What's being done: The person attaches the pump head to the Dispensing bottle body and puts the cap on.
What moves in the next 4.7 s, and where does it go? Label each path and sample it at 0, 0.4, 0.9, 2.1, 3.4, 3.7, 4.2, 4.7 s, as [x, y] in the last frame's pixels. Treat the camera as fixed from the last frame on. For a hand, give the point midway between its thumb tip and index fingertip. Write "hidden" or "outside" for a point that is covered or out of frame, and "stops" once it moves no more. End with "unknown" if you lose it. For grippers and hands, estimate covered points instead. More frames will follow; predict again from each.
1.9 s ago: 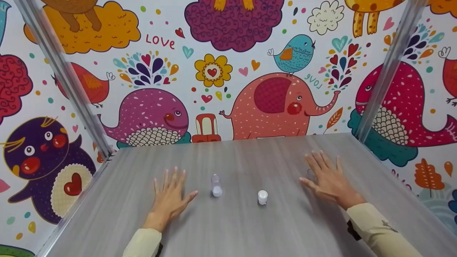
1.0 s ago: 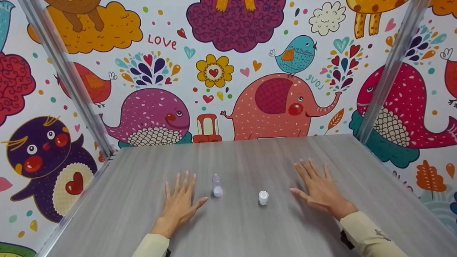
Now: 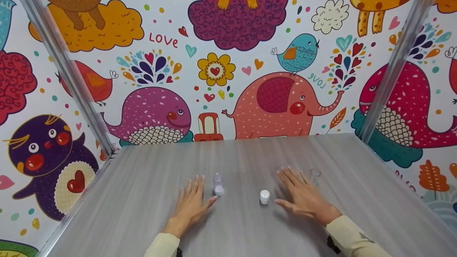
white pump head: [265, 197] [265, 197] [265, 197] [265, 195] [264, 195] [265, 193] [265, 191] [265, 186]
left hand: [209, 191] [211, 191] [213, 188] [219, 182] [221, 184] stops
right hand: [276, 190] [272, 193] [267, 195] [263, 197] [263, 202] [263, 201] [262, 198] [263, 192]

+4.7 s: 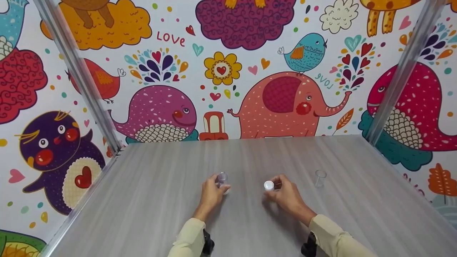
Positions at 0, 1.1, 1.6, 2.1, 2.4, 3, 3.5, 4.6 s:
white pump head: [269, 186] [261, 177] [256, 176] [251, 174] [249, 171] [247, 169] [242, 168] [234, 166]
right hand: [268, 192] [260, 182] [253, 181] [247, 179] [245, 176] [245, 173] [239, 173] [234, 170]

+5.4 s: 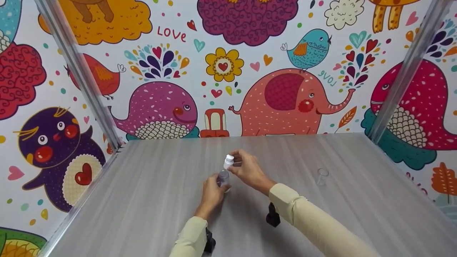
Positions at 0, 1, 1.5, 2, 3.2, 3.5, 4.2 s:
right hand: [227, 166] [222, 170] stops

